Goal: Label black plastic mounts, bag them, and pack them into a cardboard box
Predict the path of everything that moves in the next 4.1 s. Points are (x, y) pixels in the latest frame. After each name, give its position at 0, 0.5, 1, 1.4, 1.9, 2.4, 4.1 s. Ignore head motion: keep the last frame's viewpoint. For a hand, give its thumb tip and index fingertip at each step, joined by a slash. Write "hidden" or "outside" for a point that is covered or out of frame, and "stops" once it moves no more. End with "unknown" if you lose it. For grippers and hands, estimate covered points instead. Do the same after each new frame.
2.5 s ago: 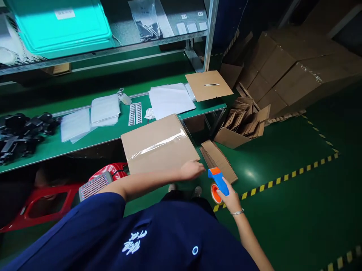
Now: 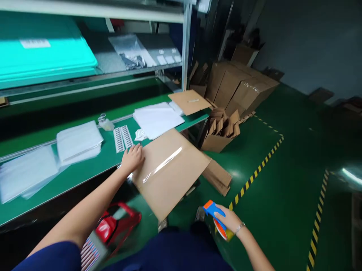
large cardboard box: (169, 170) (164, 178) (173, 168) (166, 163) (170, 167) (169, 165) (172, 170)
blue and orange tape dispenser: (216, 218) (220, 150) (194, 120) (194, 117) stops
left hand: (145, 155)/(143, 149) (179, 156)/(177, 149) (176, 151)/(170, 146) (175, 152)/(168, 147) (176, 151)/(170, 145) (176, 152)/(170, 146) (172, 136)/(169, 132)
right hand: (216, 212)/(213, 205) (228, 151)/(223, 145) (196, 122)/(193, 120) (200, 117)/(196, 114) (189, 136)/(186, 130) (193, 133)/(188, 137) (182, 128)/(178, 134)

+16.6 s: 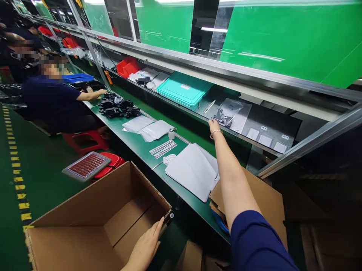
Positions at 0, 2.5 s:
large cardboard box: (99, 226) (84, 234)
flat cardboard insert sheet: (261, 203) (102, 226)
left hand: (153, 242)/(164, 219) outside/(63, 250)

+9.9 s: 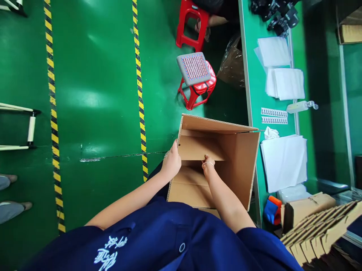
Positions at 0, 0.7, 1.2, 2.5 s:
large cardboard box: (216, 166) (223, 163) (225, 164) (217, 162)
flat cardboard insert sheet: (201, 149) (209, 157) (204, 152) (205, 151)
left hand: (178, 155)/(178, 139) (190, 153)/(188, 139) (189, 154)/(188, 139) (191, 146)/(190, 131)
right hand: (207, 150)/(205, 152) (222, 153)/(225, 152) (200, 161)/(202, 146) (208, 143)/(207, 145)

